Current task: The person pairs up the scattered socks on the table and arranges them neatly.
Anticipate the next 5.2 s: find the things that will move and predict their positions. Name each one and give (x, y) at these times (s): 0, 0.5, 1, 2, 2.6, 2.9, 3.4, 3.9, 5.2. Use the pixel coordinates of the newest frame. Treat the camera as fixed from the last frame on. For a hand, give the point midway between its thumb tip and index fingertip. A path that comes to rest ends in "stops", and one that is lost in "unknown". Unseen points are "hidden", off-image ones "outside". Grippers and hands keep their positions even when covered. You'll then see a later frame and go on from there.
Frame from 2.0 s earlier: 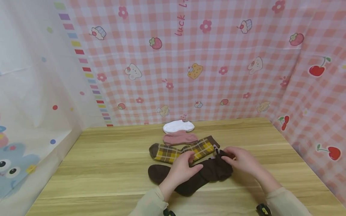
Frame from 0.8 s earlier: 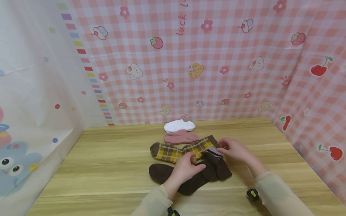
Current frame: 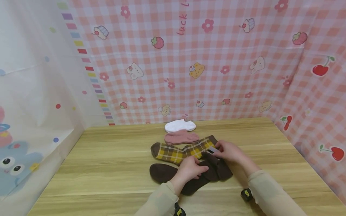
dark brown sock with striped cuff: (218, 169) (218, 168) (218, 168) (220, 161) (212, 161) (204, 163) (194, 167) (190, 172) (187, 178)
left hand: (202, 165) (201, 166) (200, 166) (194, 157) (176, 149) (169, 149) (158, 151) (153, 155) (152, 160)
right hand: (211, 150) (212, 151) (214, 147) (239, 136) (243, 136) (238, 140) (227, 149) (223, 158) (217, 162)

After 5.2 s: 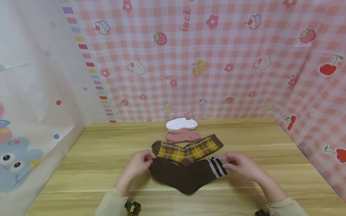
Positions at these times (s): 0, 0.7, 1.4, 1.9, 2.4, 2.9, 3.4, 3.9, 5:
left hand: (153, 158) (155, 158) (155, 158) (155, 158) (154, 157) (169, 163) (185, 186) (188, 195) (183, 188)
right hand: (219, 162) (219, 161) (219, 159) (218, 159) (217, 157) (214, 157) (210, 162) (209, 167) (202, 173)

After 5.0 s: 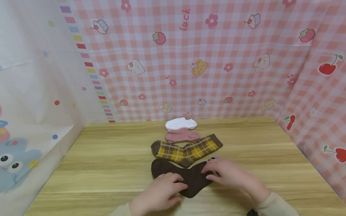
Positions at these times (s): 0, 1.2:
left hand: (183, 189) (165, 181)
right hand: (202, 173) (193, 200)

